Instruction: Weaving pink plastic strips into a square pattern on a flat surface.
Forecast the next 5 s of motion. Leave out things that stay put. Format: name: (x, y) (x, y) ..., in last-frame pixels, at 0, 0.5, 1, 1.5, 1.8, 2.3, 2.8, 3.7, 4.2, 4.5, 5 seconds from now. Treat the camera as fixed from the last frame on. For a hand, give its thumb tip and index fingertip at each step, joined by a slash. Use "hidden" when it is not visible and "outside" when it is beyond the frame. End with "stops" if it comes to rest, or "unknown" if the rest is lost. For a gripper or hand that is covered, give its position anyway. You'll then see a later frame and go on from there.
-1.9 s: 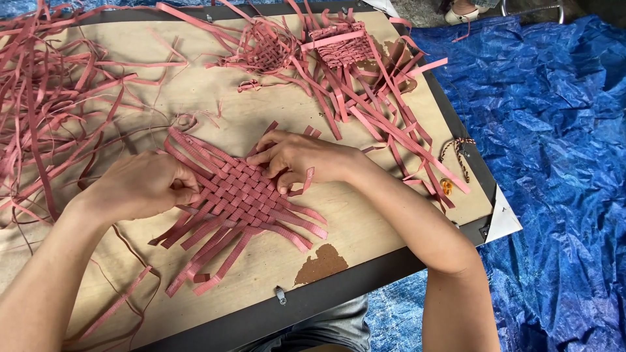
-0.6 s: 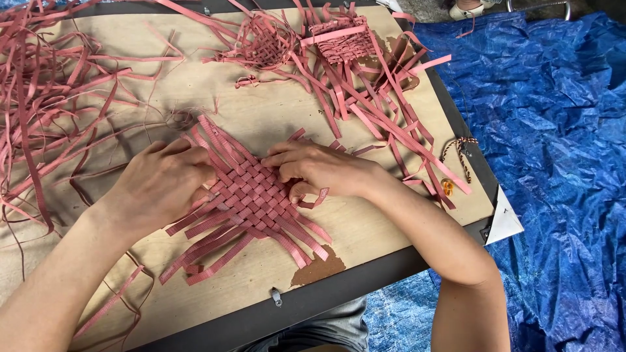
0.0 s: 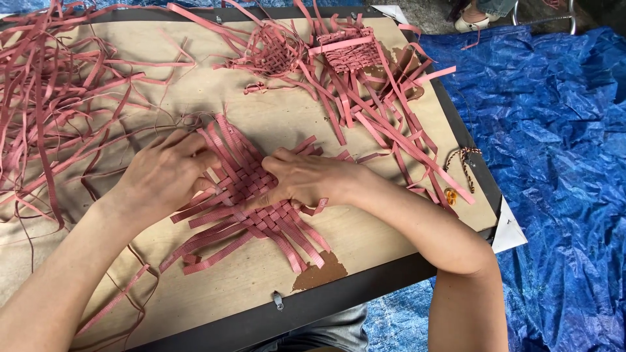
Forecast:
left hand: (208, 186)/(212, 167) (205, 185)/(196, 185) (206, 185)/(206, 184) (213, 184)/(204, 201) (205, 178)/(224, 184) (215, 188)/(228, 185) (195, 190)/(231, 183) (216, 190)/(227, 188) (211, 192)/(230, 184) (211, 193)/(227, 191) (223, 198)/(226, 186)
right hand: (279, 181)/(239, 209) (274, 194)/(247, 211) (281, 194)/(251, 212) (293, 181)/(243, 214) (297, 181)/(242, 216) (289, 184)/(242, 216) (292, 180)/(242, 216) (293, 181)/(242, 216) (301, 184)/(242, 216) (293, 180)/(242, 217) (296, 189)/(242, 218)

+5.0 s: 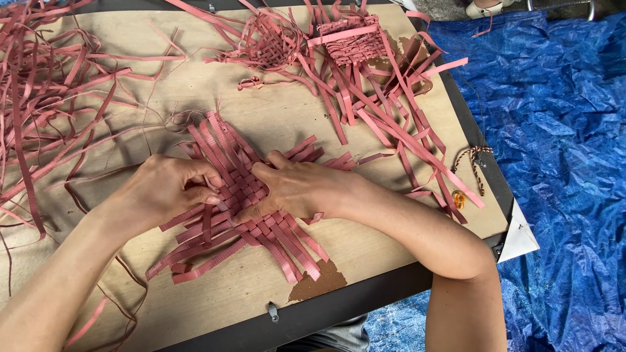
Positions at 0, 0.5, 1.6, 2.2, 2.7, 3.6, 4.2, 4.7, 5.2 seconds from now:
left hand: (214, 200)/(217, 188) (208, 193)/(206, 176) (195, 199)/(204, 198) (198, 197)/(200, 203) (210, 200)/(196, 172) (195, 204)/(185, 209) (175, 208)/(181, 215) (182, 210)/(184, 222) (180, 213)/(193, 217)
right hand: (291, 191)/(233, 222) (277, 195)/(220, 186) (255, 171)/(203, 184) (253, 178)/(224, 191) (283, 206)/(236, 196) (225, 222)/(216, 199) (226, 221)/(217, 207) (231, 218)/(221, 204) (241, 255)/(227, 204)

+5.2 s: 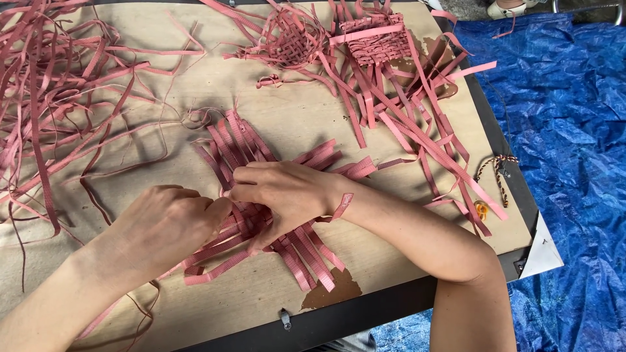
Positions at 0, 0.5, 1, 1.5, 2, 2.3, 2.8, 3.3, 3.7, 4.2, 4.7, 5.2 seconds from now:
left hand: (195, 211)/(208, 215) (207, 217)/(216, 215) (224, 215)/(212, 225) (231, 222)/(226, 231) (230, 216)/(236, 223) (235, 218)/(226, 229) (222, 200)/(238, 208) (229, 233)/(228, 221) (209, 241)/(216, 235) (227, 225)/(206, 216) (178, 232)/(227, 231) (217, 215)/(198, 229)
right hand: (255, 257)/(242, 204) (244, 235)/(247, 207) (242, 213)/(238, 204) (237, 207)/(245, 201) (255, 200)/(249, 200) (240, 223)/(245, 205) (251, 197)/(239, 202) (244, 204)/(221, 200) (247, 208)/(224, 203) (247, 208)/(222, 205) (246, 210)/(227, 203) (243, 209)/(221, 207)

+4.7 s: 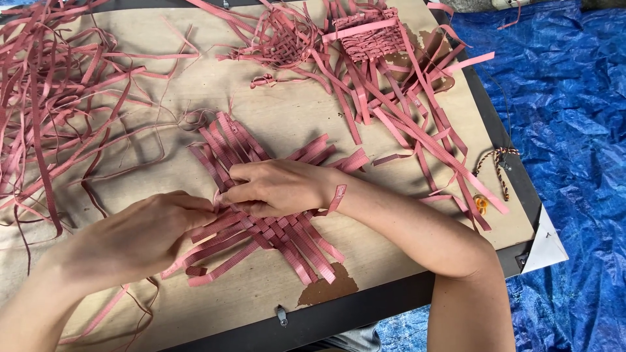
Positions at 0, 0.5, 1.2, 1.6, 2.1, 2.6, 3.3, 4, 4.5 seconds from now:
left hand: (178, 231)/(226, 229) (216, 214)/(197, 228) (207, 208)/(219, 209) (215, 216)/(220, 211) (223, 217)/(219, 211) (217, 211)/(220, 209) (221, 217)/(220, 215) (220, 221)/(219, 223) (213, 263)/(220, 251)
right hand: (244, 208)/(226, 202) (241, 208)/(220, 207) (243, 223)/(233, 206) (243, 223)/(229, 206) (248, 219)/(235, 216) (249, 216)/(235, 216) (248, 217)/(236, 215) (241, 219)/(235, 198) (244, 220)/(233, 195)

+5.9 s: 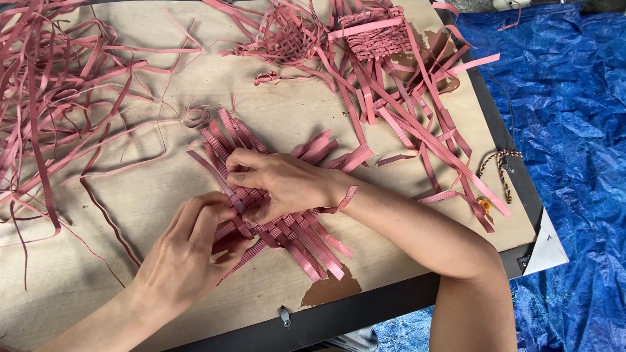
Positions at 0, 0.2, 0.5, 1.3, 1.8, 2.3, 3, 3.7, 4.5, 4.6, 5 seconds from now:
left hand: (247, 237)/(229, 215) (245, 235)/(225, 202) (251, 228)/(229, 209) (225, 238)/(215, 253) (247, 253)/(245, 250) (247, 245)/(231, 253) (247, 236)/(244, 231) (245, 242)/(249, 229) (227, 234)/(238, 231) (239, 232)/(242, 233) (242, 235)/(228, 243)
right hand: (245, 220)/(236, 192) (246, 220)/(234, 192) (255, 211)/(234, 197) (241, 232)/(238, 194) (240, 226)/(239, 191) (244, 227)/(241, 195) (261, 162)/(240, 163) (300, 210)/(275, 174) (276, 281)/(263, 258) (253, 301)/(271, 306) (263, 264)/(266, 249)

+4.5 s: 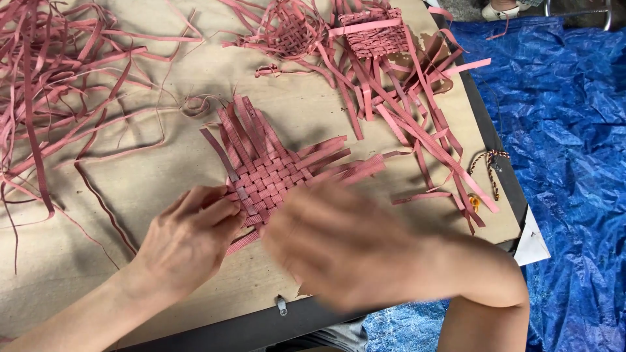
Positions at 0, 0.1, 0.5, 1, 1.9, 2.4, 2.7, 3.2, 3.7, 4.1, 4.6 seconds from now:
left hand: (226, 222)/(238, 220) (240, 220)/(242, 222) (241, 224)/(226, 232) (223, 243)/(232, 231) (230, 236)/(232, 229) (240, 274)/(240, 234) (242, 237)/(235, 227) (246, 219)/(225, 230) (242, 217)/(226, 230) (237, 237)/(233, 234) (221, 242)/(238, 226)
right hand: (285, 260)/(270, 240) (259, 282)/(275, 289) (262, 253)/(266, 239) (270, 224)/(253, 236) (260, 236)/(268, 237) (290, 223)/(272, 240) (265, 234)/(262, 236) (266, 232)/(242, 240) (267, 231)/(241, 229) (270, 236)/(245, 233) (276, 235)/(257, 239)

